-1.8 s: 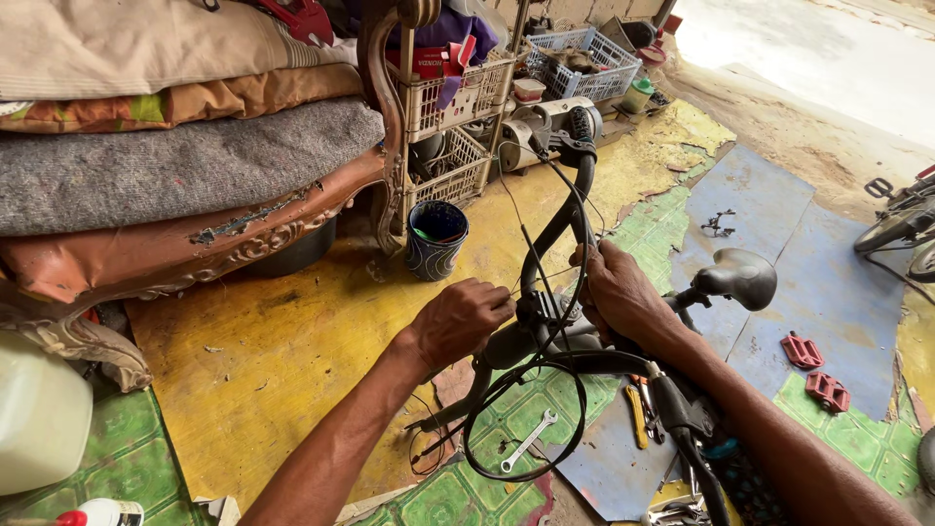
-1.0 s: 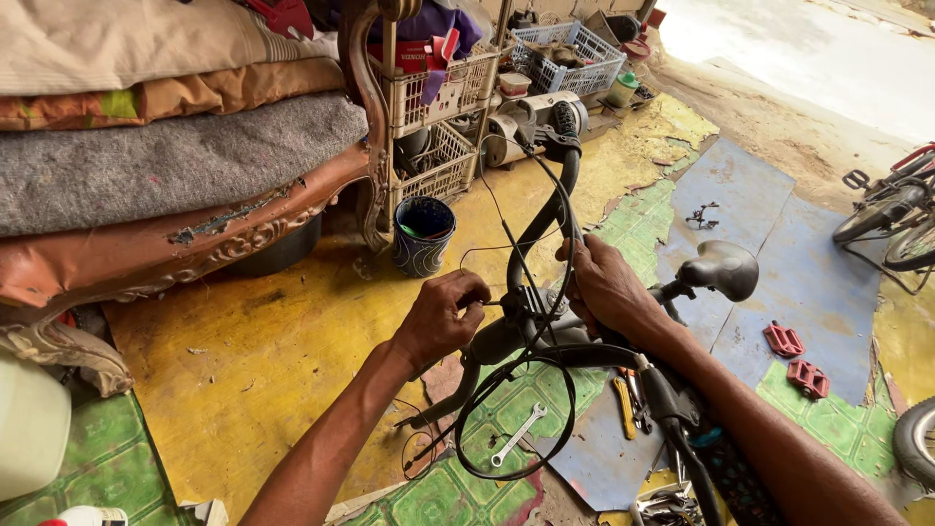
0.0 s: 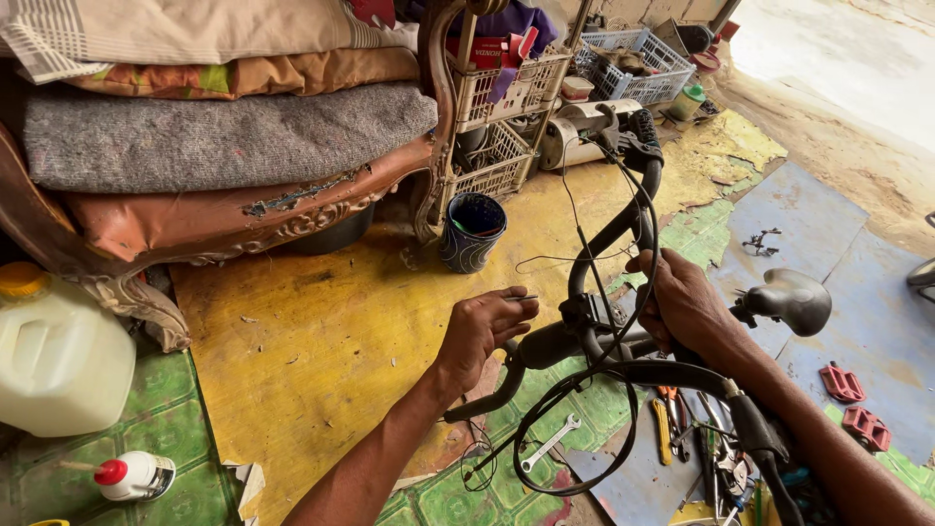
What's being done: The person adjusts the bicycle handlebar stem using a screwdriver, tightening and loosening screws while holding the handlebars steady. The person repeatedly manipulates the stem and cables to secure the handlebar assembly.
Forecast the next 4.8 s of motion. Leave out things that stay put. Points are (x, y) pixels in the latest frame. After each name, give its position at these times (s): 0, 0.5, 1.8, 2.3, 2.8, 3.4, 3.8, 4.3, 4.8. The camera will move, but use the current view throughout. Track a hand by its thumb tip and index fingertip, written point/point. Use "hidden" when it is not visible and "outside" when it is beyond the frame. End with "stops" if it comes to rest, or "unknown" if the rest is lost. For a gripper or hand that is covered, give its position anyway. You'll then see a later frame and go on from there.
black bicycle handlebar with cables: (593, 316) (601, 319) (595, 340) (583, 336) (578, 336) (587, 343) (582, 314) (582, 306) (589, 303)
thin black hex key: (523, 298) (547, 315) (551, 324) (537, 321) (537, 320) (535, 325) (509, 309) (504, 306) (513, 305)
left hand: (511, 305)/(527, 297) (546, 318)/(547, 303) (536, 336)/(552, 319) (535, 327)/(537, 320) (534, 324)/(533, 323) (533, 304)/(542, 325) (498, 273)/(503, 293) (489, 280)/(489, 289) (498, 289)/(495, 299)
right hand: (650, 257)/(632, 275) (653, 256)/(638, 277) (652, 268)/(634, 289) (641, 264)/(624, 285) (646, 261)/(629, 284) (653, 253)/(631, 281) (642, 238)/(620, 261) (640, 236)/(624, 265) (652, 266)/(626, 296)

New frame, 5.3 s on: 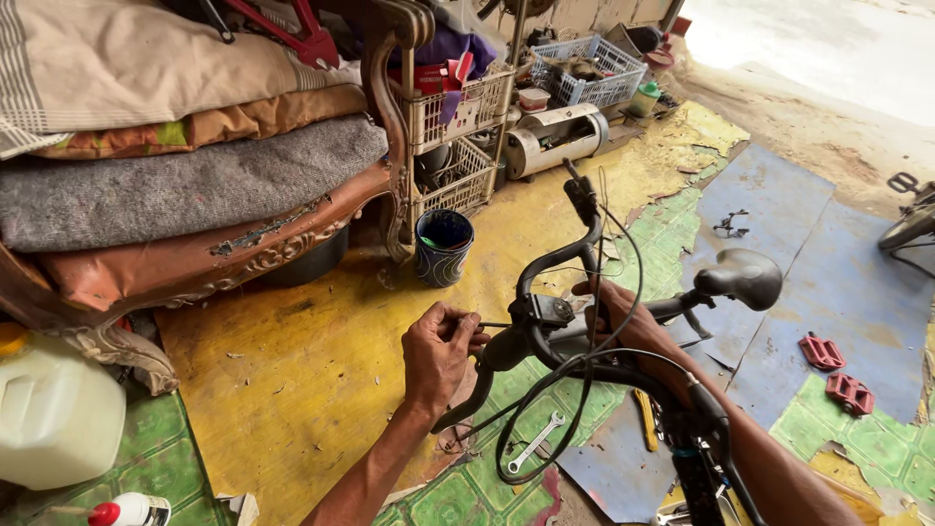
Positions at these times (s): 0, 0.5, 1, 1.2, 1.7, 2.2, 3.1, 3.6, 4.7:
thin black hex key: (489, 324) (497, 323) (497, 314) (503, 318) (493, 323) (501, 321) (494, 310) (486, 307) (483, 301)
left hand: (474, 314)/(473, 322) (493, 326)/(486, 324) (500, 302)/(485, 313) (503, 306)/(494, 313) (489, 323)/(478, 324) (502, 326)/(490, 325) (491, 306)/(486, 304) (474, 300)/(464, 278) (482, 289)/(480, 295)
right hand: (597, 280)/(576, 296) (598, 273)/(578, 293) (633, 283)/(609, 295) (704, 241)/(708, 230) (510, 360)/(521, 326) (534, 326)/(525, 322) (517, 312)/(516, 308) (522, 316)/(527, 316) (522, 309)/(526, 304)

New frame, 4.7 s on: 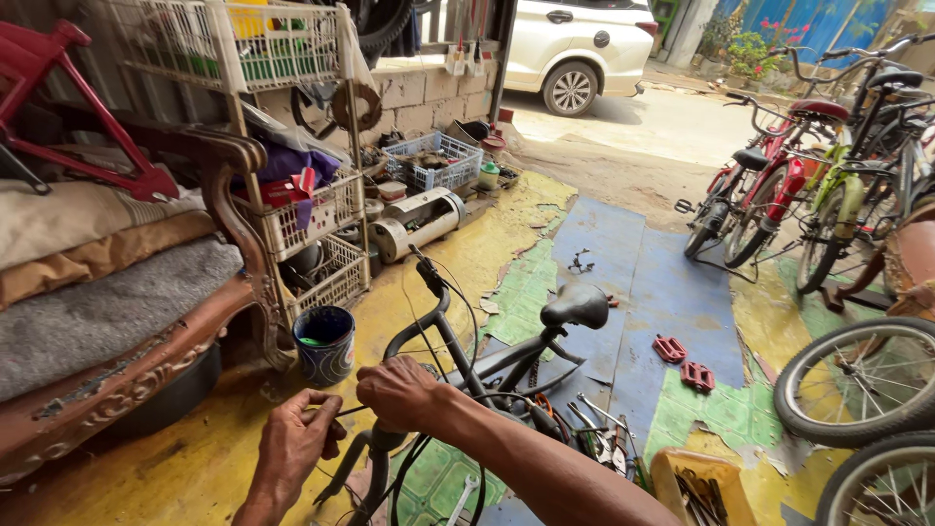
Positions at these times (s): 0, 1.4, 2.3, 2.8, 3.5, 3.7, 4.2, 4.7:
left hand: (342, 400)/(343, 405) (325, 407)/(327, 409) (342, 412)/(342, 408) (349, 408)/(351, 403) (337, 405)/(330, 409) (336, 405)/(334, 403) (328, 420)/(335, 404) (328, 392)/(330, 417)
right hand: (388, 407)/(390, 401) (387, 366)/(371, 372) (390, 385)/(375, 393) (376, 403)/(375, 400) (368, 402)/(380, 398) (367, 409)/(375, 401) (366, 408)/(370, 402) (378, 400)/(373, 404)

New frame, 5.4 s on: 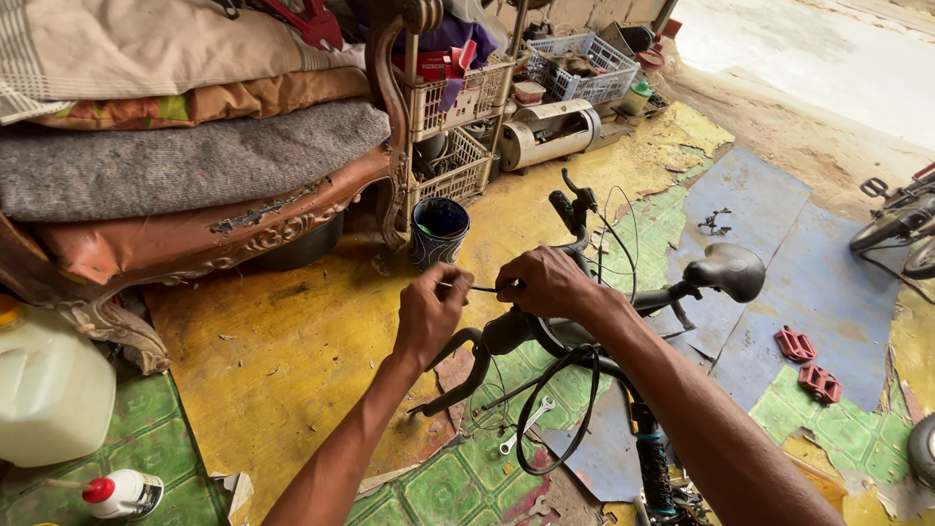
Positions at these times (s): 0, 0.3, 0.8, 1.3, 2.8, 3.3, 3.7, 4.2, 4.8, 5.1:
black bicycle handlebar with cables: (544, 298) (540, 297) (540, 302) (544, 306) (542, 314) stops
left hand: (468, 275)/(465, 280) (470, 279)/(469, 301) (483, 305)/(477, 280) (472, 264)/(473, 291) (473, 313)/(466, 288) (456, 276)/(457, 294) (468, 287)/(462, 278) (471, 300)/(470, 289) (463, 272)/(458, 286) (476, 287)/(465, 299)

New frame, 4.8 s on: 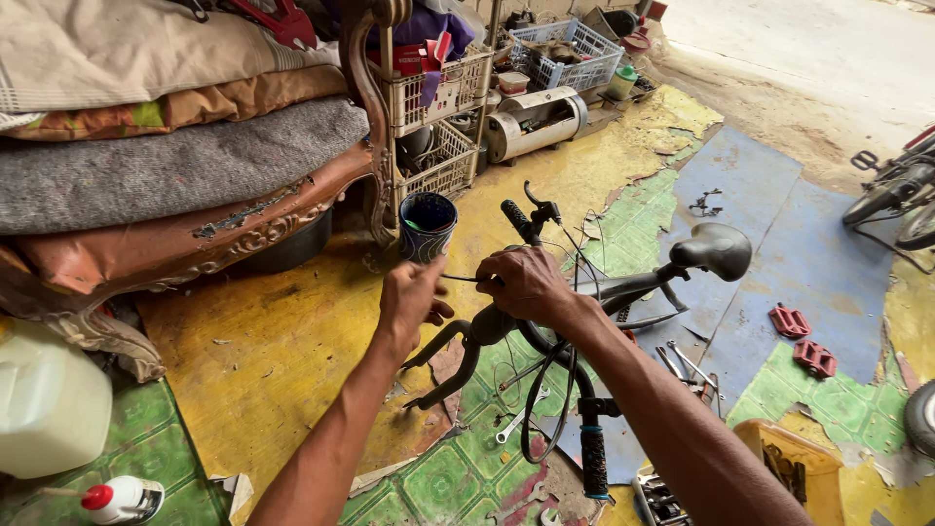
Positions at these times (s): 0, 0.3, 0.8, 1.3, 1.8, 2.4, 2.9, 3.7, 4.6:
left hand: (443, 259)/(440, 274) (455, 272)/(446, 285) (450, 271)/(450, 292) (445, 272)/(450, 270) (443, 286)/(444, 278) (436, 256)/(440, 284) (456, 280)/(435, 265) (452, 287)/(443, 276) (438, 266)/(430, 290)

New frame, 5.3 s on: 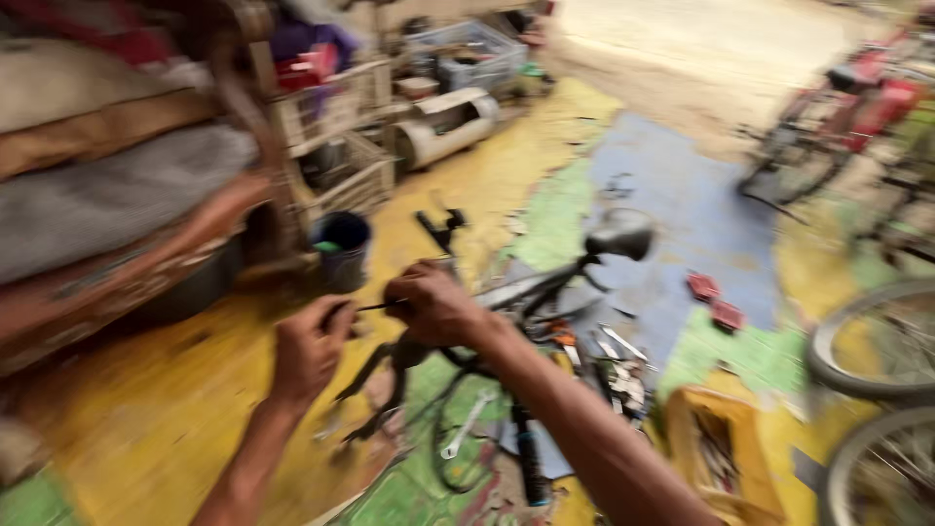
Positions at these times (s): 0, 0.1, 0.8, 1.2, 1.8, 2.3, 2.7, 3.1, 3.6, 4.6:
black bicycle handlebar with cables: (438, 319) (437, 317) (437, 317) (438, 319) (440, 319) (438, 321) (440, 315) (439, 315) (436, 315) (444, 300)
left hand: (350, 307)/(354, 303) (352, 303)/(355, 309) (344, 290)/(334, 301) (344, 297)/(356, 298) (330, 290)/(340, 303) (370, 297)/(374, 305) (399, 297)/(397, 309) (387, 293)/(389, 305) (373, 295)/(377, 312) outside
right hand: (389, 315)/(393, 306) (386, 317)/(388, 303) (388, 314)/(392, 306) (390, 312)/(391, 309) (403, 316)/(405, 298) (412, 288)/(400, 288) (423, 276)/(405, 276) (400, 302)/(395, 292) (389, 308)/(391, 294) (398, 291)/(412, 284)

